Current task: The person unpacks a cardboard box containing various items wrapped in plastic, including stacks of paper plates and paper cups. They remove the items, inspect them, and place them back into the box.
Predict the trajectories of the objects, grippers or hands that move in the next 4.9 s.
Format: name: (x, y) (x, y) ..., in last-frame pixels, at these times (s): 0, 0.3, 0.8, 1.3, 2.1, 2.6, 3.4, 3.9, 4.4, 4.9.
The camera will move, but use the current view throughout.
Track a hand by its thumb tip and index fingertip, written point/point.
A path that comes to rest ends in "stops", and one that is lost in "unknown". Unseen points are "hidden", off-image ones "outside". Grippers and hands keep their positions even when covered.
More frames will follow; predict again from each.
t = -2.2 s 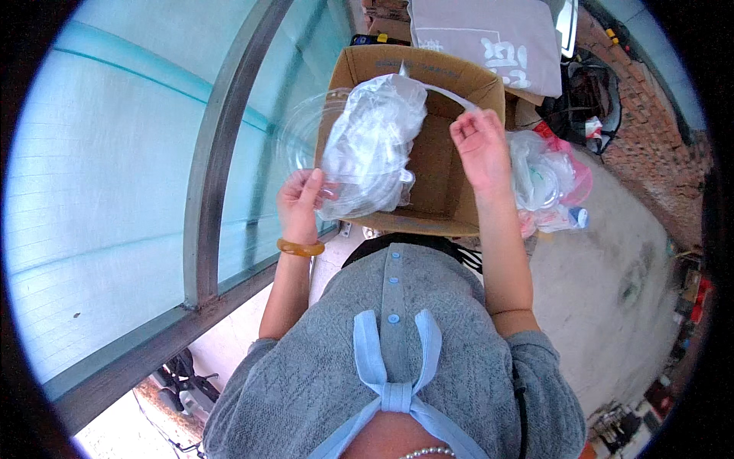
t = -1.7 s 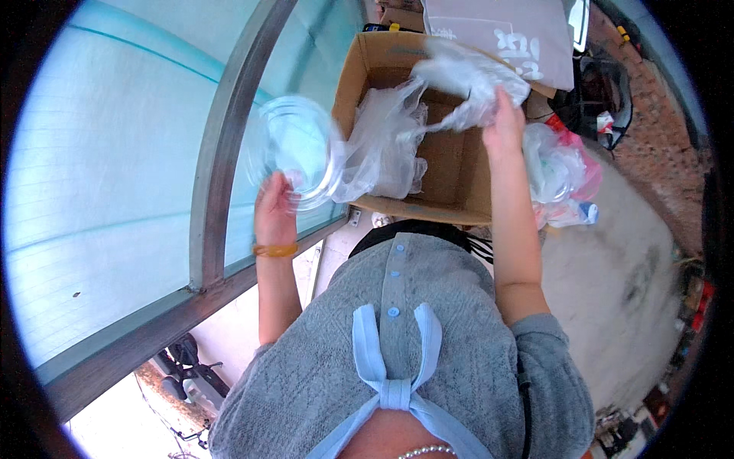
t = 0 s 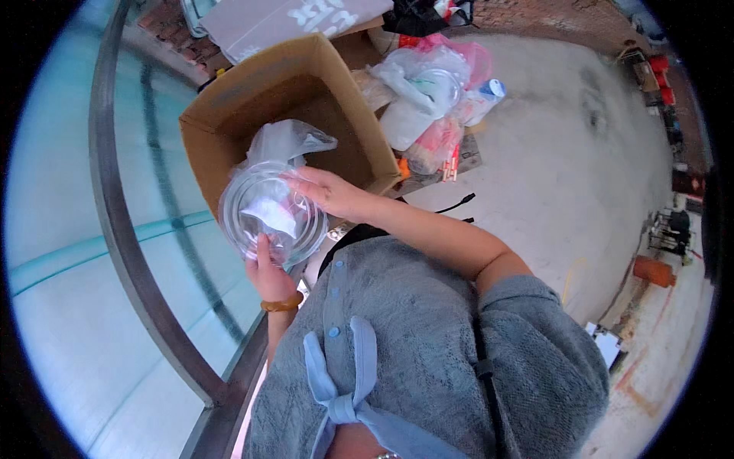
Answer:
stack of clear round plastic lids: (272, 215) (358, 143) (447, 68) (439, 63) (480, 44) hidden hidden hidden hidden hidden
translucent plastic carrier bag: (284, 143) (307, 142) (304, 164) (304, 158) (296, 179) (429, 60) (394, 68) (390, 80) stops
bagged rectangular plastic containers: hidden hidden hidden hidden hidden hidden (274, 153) (255, 171) stops
left hand: (259, 239)/(266, 233) (274, 223)/(280, 213) (273, 241)/(270, 232) (278, 234)/(259, 225) (283, 294)/(175, 173) (407, 51)/(394, 11) (298, 222)/(282, 210) (248, 242)/(220, 242) (252, 242)/(228, 235) (258, 225)/(233, 211)
right hand: (291, 184)/(280, 184) (329, 166)/(320, 157) (456, 92)/(458, 83) (445, 84)/(463, 72) (321, 139)/(292, 106) (468, 58)/(461, 44) (423, 81)/(437, 63) (285, 152)/(275, 145) (296, 179)/(293, 169) (297, 182)/(305, 177)

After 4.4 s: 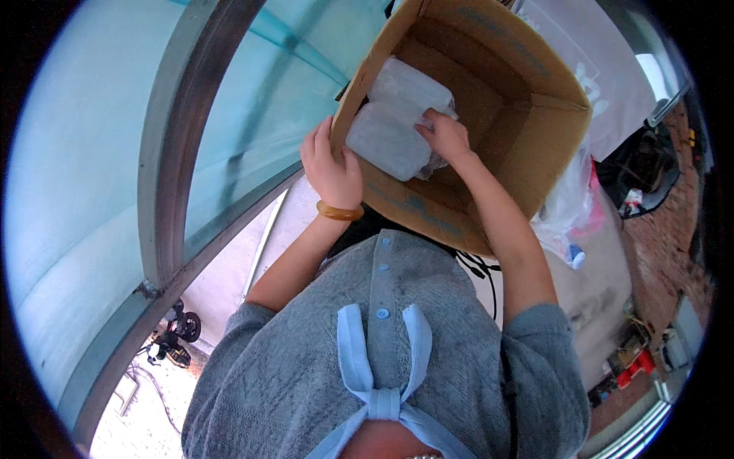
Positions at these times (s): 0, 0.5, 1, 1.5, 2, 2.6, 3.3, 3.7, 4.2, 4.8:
bagged rectangular plastic containers: (411, 88) (411, 88) (423, 96) (459, 120) (467, 97) (432, 62) stops
bagged rectangular plastic containers: (389, 141) (400, 146) (399, 149) (399, 149) (399, 149) (399, 149) (387, 141) (400, 142) (460, 167) (505, 192)
left hand: (343, 149)/(332, 118) (378, 157)/(377, 119) (405, 89)/(398, 60) (418, 93)/(409, 91) (433, 49)/(438, 47) (414, 110)/(408, 78) (337, 149)/(320, 124) (346, 155)/(340, 129) (419, 174)/(451, 117) (454, 220)/(470, 161)
right hand: (421, 131)/(427, 119) (421, 137)/(428, 138) (448, 104)/(454, 106) (475, 125)/(485, 129) (510, 117)/(517, 115) (469, 81)/(464, 89) (418, 134)/(415, 124) (432, 147)/(426, 143) (510, 156)/(495, 143) (577, 178)/(554, 155)

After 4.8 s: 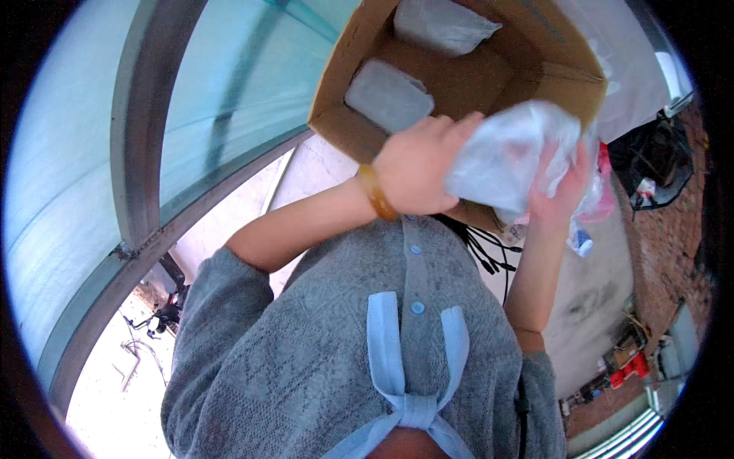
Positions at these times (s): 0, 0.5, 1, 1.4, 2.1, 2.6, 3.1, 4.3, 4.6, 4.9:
bagged rectangular plastic containers: (442, 25) (442, 25) (442, 25) (442, 25) (442, 25) (442, 25) (442, 25) (437, 15) (428, 8) (442, 11)
bagged rectangular plastic containers: (513, 157) (229, 103) (288, 100) (429, 81) (395, 83) (394, 73) (396, 71) (398, 54) (384, 44) (400, 41)
wrapped stack of rectangular plastic lids: (389, 96) (385, 103) (435, 91) hidden hidden hidden hidden hidden hidden hidden
left hand: (454, 185)/(473, 120) (204, 159)/(202, 134) (246, 139)/(243, 114) (401, 81)/(405, 63) (395, 89)/(385, 106) (424, 70)/(414, 51) (377, 76)/(379, 76) (383, 61)/(387, 65) (374, 51)/(381, 58) (393, 50)/(384, 60)
right hand: (593, 150)/(568, 120) (404, 108)/(410, 106) (452, 106)/(455, 104) (484, 67)/(458, 67) (414, 78)/(414, 60) (415, 57)/(423, 50) (435, 33)/(434, 42) (474, 35)/(456, 30) (451, 21)/(458, 36) (487, 31)/(489, 30)

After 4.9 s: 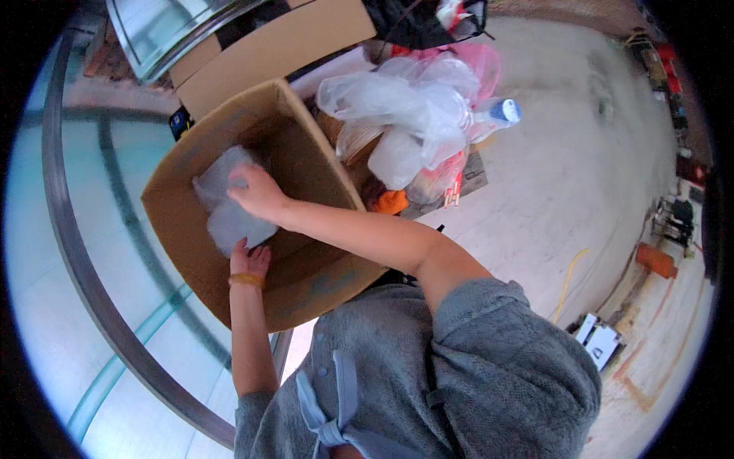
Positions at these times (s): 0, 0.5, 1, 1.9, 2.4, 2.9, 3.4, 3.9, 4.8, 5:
translucent plastic carrier bag: (388, 106) (388, 106) (379, 98) (372, 119) (372, 119) (372, 119) hidden hidden hidden hidden
left hand: (243, 237)/(253, 239) (337, 238)/(308, 214) (361, 224)/(332, 202) (452, 253)/(447, 258) (552, 185)/(551, 182) (659, 119)/(657, 138) unknown
right hand: (229, 189)/(233, 178) (422, 116)/(439, 94) (413, 117)/(414, 99) (548, 268)/(541, 272) (578, 258)/(578, 256) (607, 211)/(605, 209) (586, 224)/(584, 223) (641, 147)/(639, 147) (647, 138)/(646, 137) (656, 112)/(654, 112)

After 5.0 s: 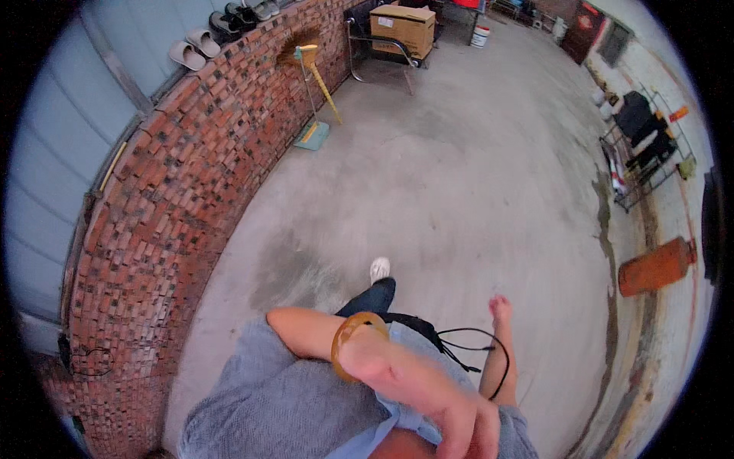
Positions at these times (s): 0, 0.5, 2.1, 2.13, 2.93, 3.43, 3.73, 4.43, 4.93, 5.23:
cardboard box with flaps: (403, 31) (403, 31) (399, 23) (399, 21) (406, 18) stops
left hand: (341, 359)/outside outside/(423, 4) (404, 19)/(399, 23) (404, 18)/(401, 22) (431, 25)/(425, 26) (431, 21)/(421, 21) (431, 22)/(421, 24) (426, 25)/(417, 25) (422, 27)/(407, 20) (421, 31)/(415, 32)
right hand: (496, 295)/(494, 296) (486, 284)/(483, 288) (484, 45)/(484, 48) (482, 41)/(481, 44) (431, 19)/(429, 20) (426, 26)/(423, 28) (427, 20)/(427, 20) (418, 21)/(419, 21) (418, 37)/(415, 38) (419, 28)/(419, 28)

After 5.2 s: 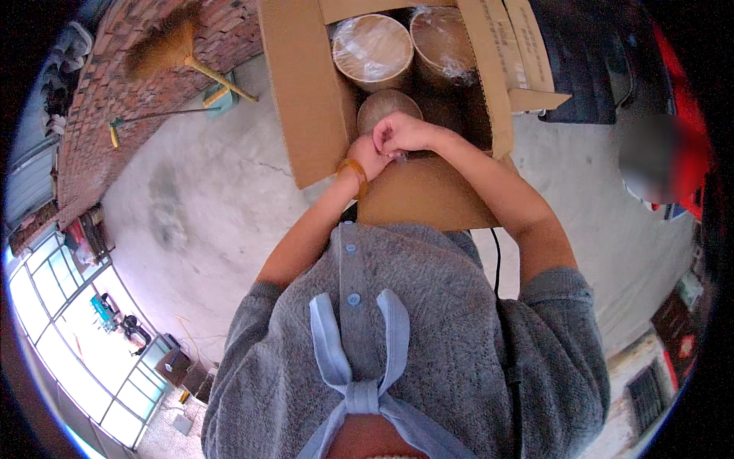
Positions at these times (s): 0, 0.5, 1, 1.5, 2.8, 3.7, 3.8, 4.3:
plastic-sleeved stack of brown paper bowls: (389, 115) (383, 121) (269, 149) (288, 275) (408, 127) (433, 137) (435, 138) (447, 145)
left hand: (394, 153)/(388, 135) (320, 151)/(334, 141) (85, 249)/(100, 187) (116, 284)/(127, 255) (296, 125)/(312, 113) (327, 190)/(315, 166) (326, 196)/(311, 171) (341, 209)/(314, 177)
right hand: (384, 150)/(383, 150) (432, 57)/(426, 61) (390, 74)/(365, 86) (520, 122)/(478, 102) (508, 107)/(506, 103) (504, 128)/(509, 122) (503, 132)/(511, 126) (508, 144)/(512, 133)

